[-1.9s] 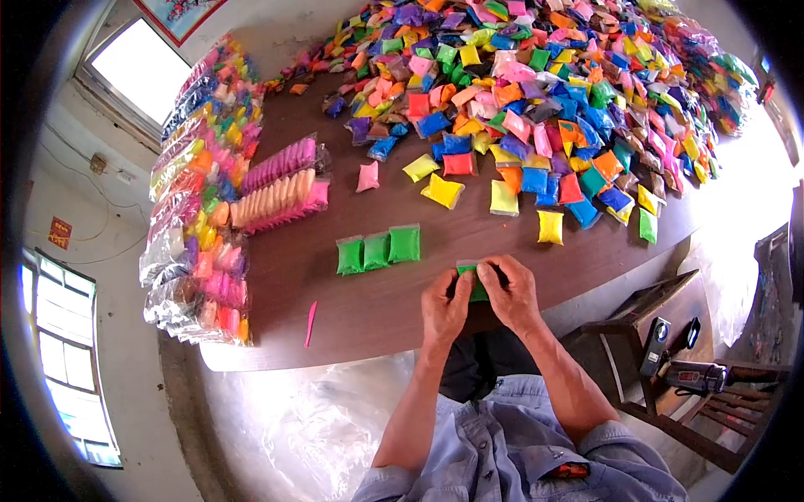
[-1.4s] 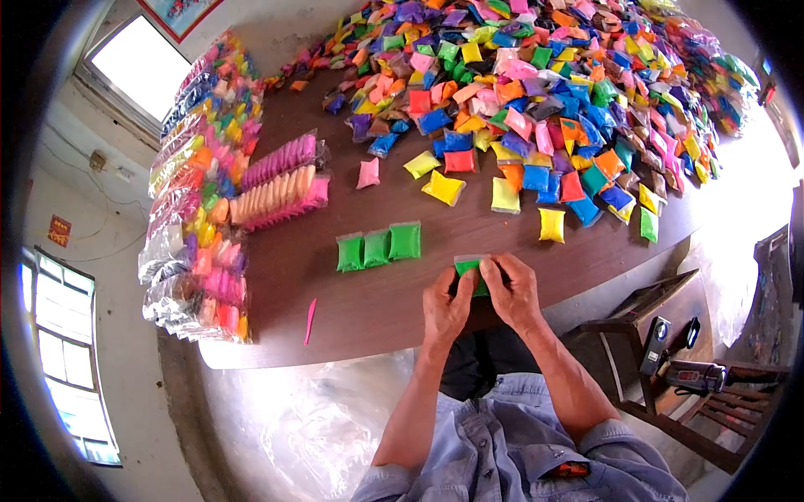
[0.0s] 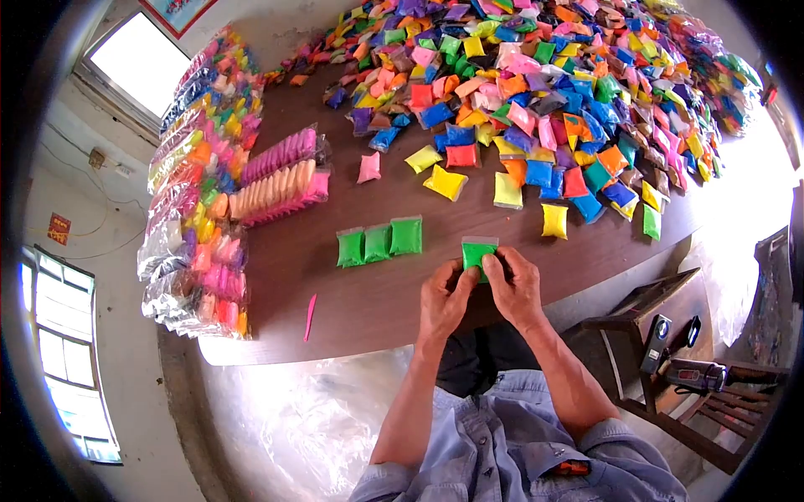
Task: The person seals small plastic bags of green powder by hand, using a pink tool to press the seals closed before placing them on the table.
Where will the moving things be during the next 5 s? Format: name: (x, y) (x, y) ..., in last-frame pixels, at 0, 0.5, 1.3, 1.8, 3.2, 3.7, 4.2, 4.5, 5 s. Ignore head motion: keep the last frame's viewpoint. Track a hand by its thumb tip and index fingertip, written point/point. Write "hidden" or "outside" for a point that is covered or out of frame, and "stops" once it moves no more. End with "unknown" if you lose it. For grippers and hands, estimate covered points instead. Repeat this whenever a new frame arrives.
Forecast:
small bag of green powder: (479, 257) (476, 269) (478, 284) (478, 280) (478, 261) (475, 265) (471, 289) (447, 300) (427, 300)
left hand: (473, 270)/(472, 265) (473, 269)/(472, 271) (467, 267)/(470, 268) (475, 270)/(473, 274) (479, 269)/(474, 275) (473, 273)/(474, 278) (462, 286)/(465, 291) (432, 291)/(428, 292) (315, 326)/(308, 319)
right hand: (489, 259)/(490, 255) (486, 264)/(487, 263) (486, 266)/(486, 262) (488, 264)/(488, 260) (489, 258)/(489, 258) (489, 266)/(488, 260) (482, 281)/(482, 272) (484, 279)/(485, 273) (479, 281)/(479, 278)

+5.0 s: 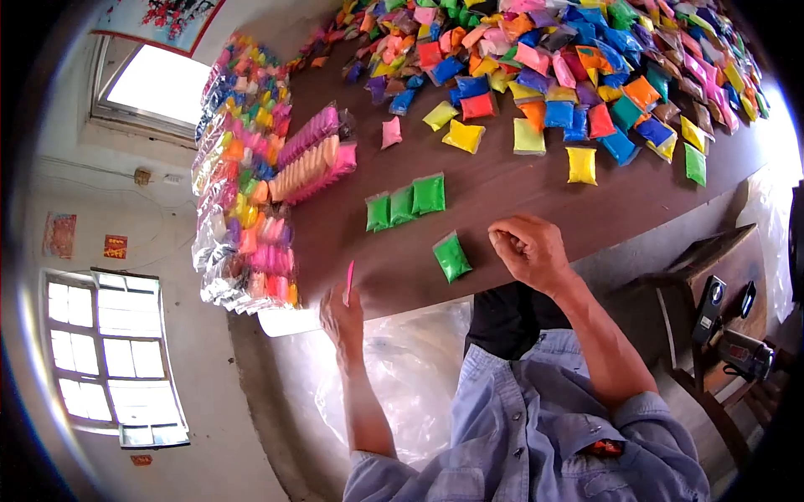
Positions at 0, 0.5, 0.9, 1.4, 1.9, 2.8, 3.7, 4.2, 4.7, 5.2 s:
small bag of green powder: (451, 257) (451, 257) (448, 260) (454, 268) (458, 272) (454, 269) stops
pink plastic tool: (349, 281) (344, 273) (392, 274) (427, 262) (455, 251) (451, 272) (451, 277) (431, 283) stops
left hand: (352, 291)/(345, 285) (338, 284)/(340, 281) (388, 287)/(389, 278) (419, 271)/(417, 271) (445, 256)/(440, 256) (438, 279)/(434, 279) (437, 288)/(435, 289) (427, 295)/(426, 298) stops
right hand: (496, 236)/(496, 233) (476, 271)/(469, 257) (464, 281)/(454, 272) (472, 288)/(462, 279) (474, 287)/(463, 280) (473, 288)/(461, 279) (469, 286)/(462, 268) (466, 290)/(461, 264) (461, 288)/(460, 265) (461, 285)/(459, 264)

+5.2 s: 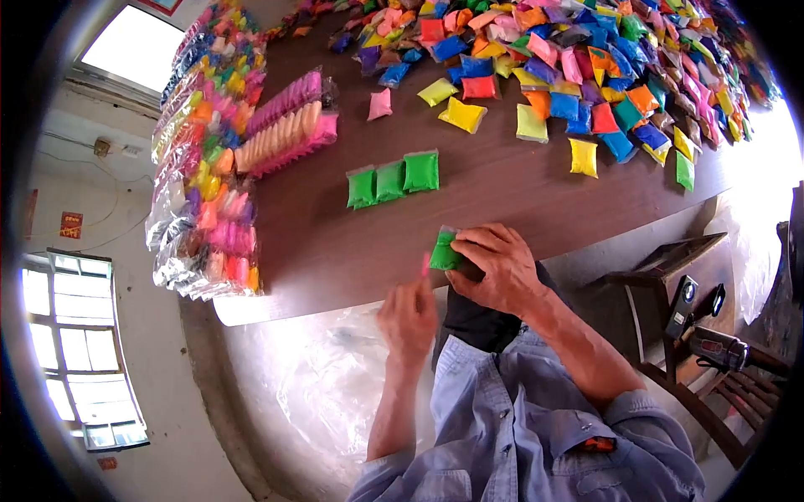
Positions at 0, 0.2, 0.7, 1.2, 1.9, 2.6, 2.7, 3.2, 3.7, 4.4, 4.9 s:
small bag of green powder: (445, 250) (443, 251) (441, 251) (429, 251) (368, 230) stops
pink plastic tool: (425, 269) (418, 269) (371, 262) (310, 241) (306, 239) (305, 240) (305, 241) (305, 240) (304, 240) (317, 254) (317, 254)
small bag of green powder: (521, 44) (521, 44) (521, 44) (521, 44) (521, 44) (521, 44) (521, 44) (520, 48) (563, 33) (521, 213) (480, 224)
left hand: (423, 281)/(422, 286) (421, 283)/(420, 286) (372, 275)/(374, 278) (307, 247)/(307, 251) (303, 246)/(305, 250) (301, 247)/(302, 251) (302, 246)/(304, 251) (301, 246)/(303, 250) (302, 245)/(303, 251) (361, 254)/(352, 249) (482, 237)/(475, 237)
right hand: (459, 270)/(458, 247) (461, 269)/(459, 250) (459, 267)/(458, 252) (437, 276)/(429, 256) (372, 245)/(363, 232) (471, 283)/(463, 265) (497, 262)/(490, 248) (520, 54)/(516, 36) (571, 32)/(572, 27) (545, 211)/(536, 214) (515, 225)/(518, 203)

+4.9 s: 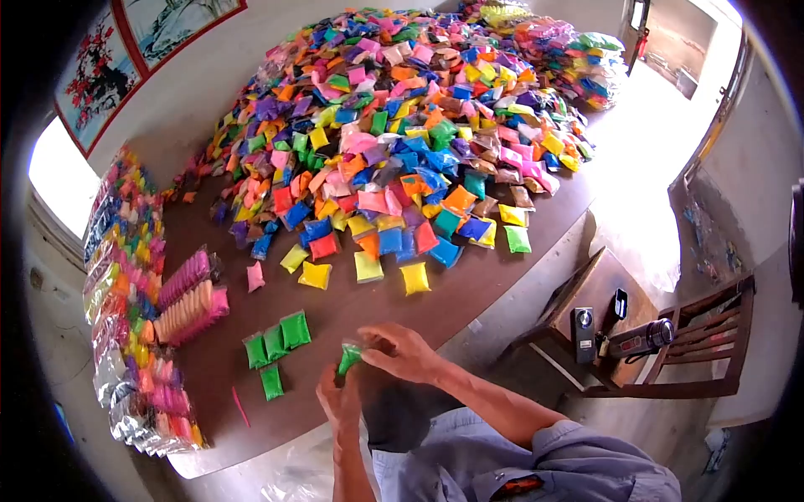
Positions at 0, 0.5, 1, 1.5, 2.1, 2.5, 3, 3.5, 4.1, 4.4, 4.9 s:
small bag of green powder: (349, 359) (370, 335) (361, 349) (358, 352) (366, 360) (366, 357) (367, 353) (373, 342) (364, 344) (358, 348) (356, 350)
left hand: (352, 369)/(349, 370) (386, 362)/(368, 348) (360, 360)/(353, 352) (347, 355)/(349, 356) (345, 352)/(351, 353) (345, 354)/(351, 360) (351, 352)/(354, 364) (366, 356)/(361, 370) (354, 354)/(357, 369) (350, 357)/(352, 366) (344, 350)/(353, 361)
right hand: (365, 355)/(365, 337) (368, 339)/(369, 325) (366, 346)/(365, 334) (360, 349)/(368, 346) (362, 349)/(364, 345) (357, 350)/(364, 349) (363, 335)/(370, 339) (370, 327)/(380, 335) (362, 335)/(372, 340) (358, 342)/(369, 346) (360, 344)/(368, 344)

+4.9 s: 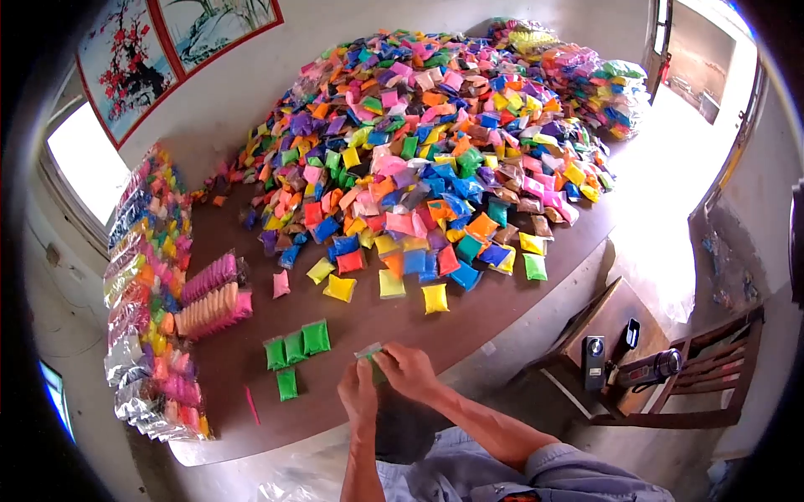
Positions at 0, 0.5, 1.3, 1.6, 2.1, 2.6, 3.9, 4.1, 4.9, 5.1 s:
left hand: (362, 359)/(369, 371) (359, 357)/(366, 366) (367, 359)/(368, 361) (370, 361)/(372, 369) (373, 364)/(372, 378) (378, 365)/(375, 375) (368, 361)/(368, 364) (367, 360)/(369, 365) (361, 361)/(363, 362) (360, 360)/(362, 363)

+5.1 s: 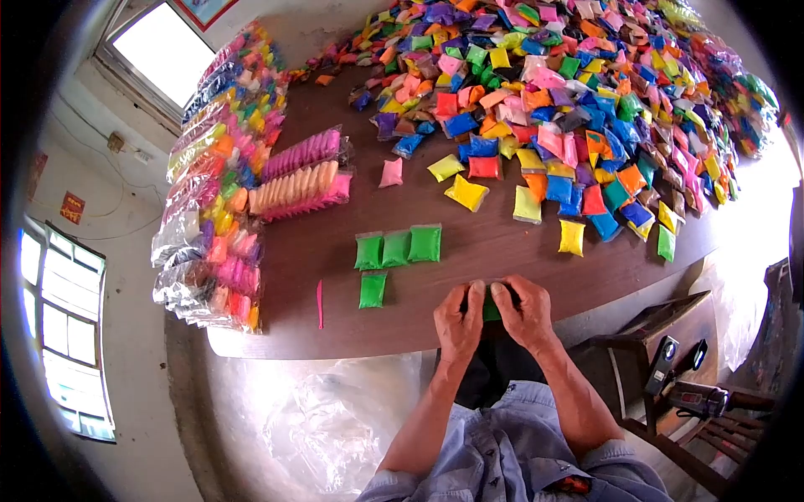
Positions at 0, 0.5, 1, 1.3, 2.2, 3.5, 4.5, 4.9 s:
small bag of green powder: (490, 301) (490, 291) (495, 280) (500, 277) (496, 283) (491, 295) (495, 291) (492, 288)
left hand: (478, 285)/(476, 288) (487, 290)/(481, 293) (490, 291)/(487, 294) (492, 289)/(488, 293) (489, 289)/(485, 291) (480, 286)/(478, 290) (493, 294)/(487, 298) (489, 295)/(485, 299)
right hand: (498, 287)/(499, 287) (501, 283)/(502, 282) (504, 281)/(506, 276) (507, 279)/(511, 274) (503, 287)/(504, 276) (499, 293)/(499, 286) (510, 284)/(511, 281) (503, 281)/(505, 278)

